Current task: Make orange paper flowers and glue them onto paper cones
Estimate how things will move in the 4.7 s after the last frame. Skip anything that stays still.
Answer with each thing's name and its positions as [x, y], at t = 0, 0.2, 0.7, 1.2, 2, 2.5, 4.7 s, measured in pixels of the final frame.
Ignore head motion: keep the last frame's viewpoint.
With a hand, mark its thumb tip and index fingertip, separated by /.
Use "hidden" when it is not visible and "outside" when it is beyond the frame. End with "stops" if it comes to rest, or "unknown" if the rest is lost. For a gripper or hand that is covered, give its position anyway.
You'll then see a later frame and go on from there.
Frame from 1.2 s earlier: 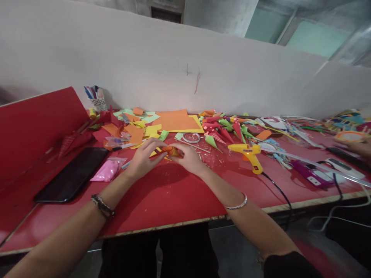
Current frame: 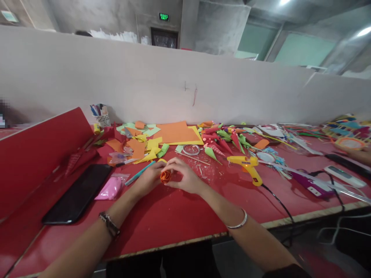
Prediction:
yellow paper cone with orange flower: [166, 176] [167, 174] [165, 170] [169, 164] [168, 160] [171, 156] [169, 181]
left hand: [168, 177]/[173, 176] [166, 177]/[171, 175] [168, 180]/[174, 178] [169, 177]/[171, 176] [172, 180]/[168, 188] [172, 176]/[167, 187] unknown
right hand: [165, 184]/[162, 174] [162, 188]/[159, 174] [163, 188]/[159, 175] [165, 179]/[162, 170] [169, 175]/[166, 168] [168, 170]/[169, 169] [167, 183]/[176, 187]

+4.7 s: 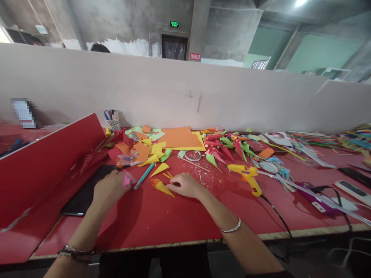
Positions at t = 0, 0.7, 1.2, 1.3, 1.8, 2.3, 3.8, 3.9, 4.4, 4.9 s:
yellow paper cone with orange flower: [162, 187] [162, 187] [162, 187] [162, 187] [162, 187] [162, 187] [160, 171] [157, 170] [151, 170] [151, 177]
plastic bag of pink clay: hidden [165, 166] [167, 172] [167, 176] [164, 182] [125, 165] [122, 175] stops
right hand: [167, 187]/[176, 191] [173, 171]/[170, 171] [170, 176]/[168, 171] [169, 179]/[168, 177] [179, 165]/[178, 170] [178, 166]/[176, 165] [181, 163]/[182, 169] [179, 166]/[179, 168] [177, 168]/[176, 170] [178, 167]/[180, 172]

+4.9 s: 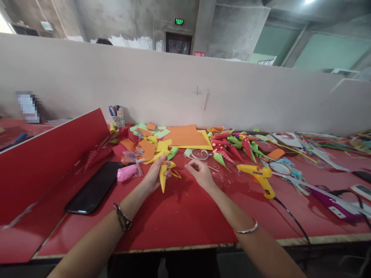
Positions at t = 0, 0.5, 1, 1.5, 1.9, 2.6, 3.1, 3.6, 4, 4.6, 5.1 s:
yellow paper cone with orange flower: [163, 175] [175, 173] [176, 176] [177, 177] [177, 177] [185, 197] stops
plastic bag of pink clay: [128, 172] [128, 172] [128, 172] [128, 172] [128, 172] [132, 170] [162, 164] [178, 170] [180, 174] [185, 173] [154, 158]
small pink clay ball: [187, 166] [186, 165] [182, 168] [180, 170] [180, 170] [184, 173] stops
left hand: [168, 156]/[169, 157] [183, 174]/[179, 171] [181, 174]/[180, 173] [179, 177]/[178, 177] [178, 176]/[178, 176] [137, 177]/[135, 164] [165, 168]/[167, 155] [180, 172]/[184, 160] [181, 176]/[185, 158] [184, 174]/[186, 155] [155, 160]/[154, 148]
right hand: [187, 165]/[188, 170] [186, 166]/[185, 163] [184, 169]/[181, 166] [182, 172]/[179, 171] [182, 171]/[179, 171] [186, 168]/[182, 168] [185, 170]/[178, 165] [183, 170]/[180, 162] [180, 174]/[177, 169] [184, 169]/[181, 172] [193, 161]/[190, 156]

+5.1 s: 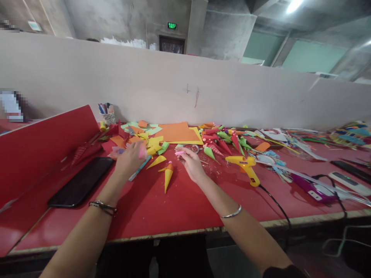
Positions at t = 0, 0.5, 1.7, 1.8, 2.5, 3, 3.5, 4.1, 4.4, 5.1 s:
yellow paper cone with orange flower: [168, 176] [168, 176] [161, 164] [160, 164] [163, 163] [161, 165] stops
plastic bag of pink clay: [142, 151] [119, 160] [124, 159] stops
small pink clay ball: [170, 163] [170, 163] [167, 152] [167, 151] hidden hidden [170, 162] stops
small pink clay piece: [179, 153] [177, 154] [178, 154] [178, 154] [173, 158] [171, 154] [170, 150] [171, 160] [166, 157] [170, 157]
right hand: [181, 153]/[178, 149] [176, 157]/[176, 156] [180, 153]/[176, 158] [179, 155]/[176, 156] [173, 159]/[170, 158] [170, 163]/[165, 161] [182, 150]/[179, 149] [174, 157]/[170, 156] [174, 157]/[169, 153] [172, 159]/[168, 160]

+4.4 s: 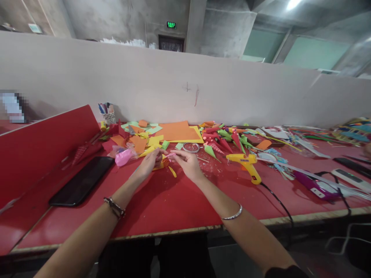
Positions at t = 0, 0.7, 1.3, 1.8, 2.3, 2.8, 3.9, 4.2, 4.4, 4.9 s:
yellow paper cone with orange flower: [159, 164] [159, 164] [159, 164] [159, 164] [159, 164] [162, 163] [163, 154] [166, 158] stops
small pink clay ball: [170, 160] [170, 160] [170, 160] hidden hidden hidden [166, 142] [169, 146] [171, 148] [172, 148]
small pink clay piece: [166, 155] [170, 155] [177, 146] [177, 150] [177, 151] [176, 149] [177, 151] [175, 152] stops
left hand: [162, 150]/[167, 155] [170, 157]/[171, 162] [158, 147]/[157, 151] [155, 147]/[158, 146] [157, 145]/[159, 147] [161, 153]/[165, 152] [168, 159]/[166, 155] [171, 162]/[169, 155] stops
right hand: [174, 155]/[169, 151] [172, 157]/[169, 158] [178, 152]/[176, 148] [178, 152]/[177, 154] [178, 152]/[178, 155] [178, 152]/[174, 153] [177, 153]/[174, 149] [175, 155]/[174, 154] [173, 156]/[173, 156] [173, 158]/[171, 156]

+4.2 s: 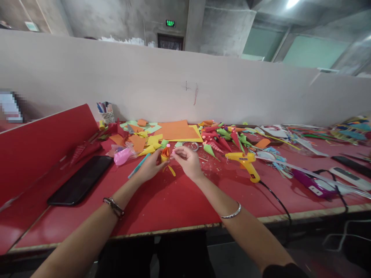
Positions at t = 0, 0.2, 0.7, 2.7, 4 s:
right hand: [174, 154]/[173, 153] [172, 155]/[172, 155] [172, 157]/[170, 155] [169, 160]/[167, 159] [177, 150]/[175, 155]

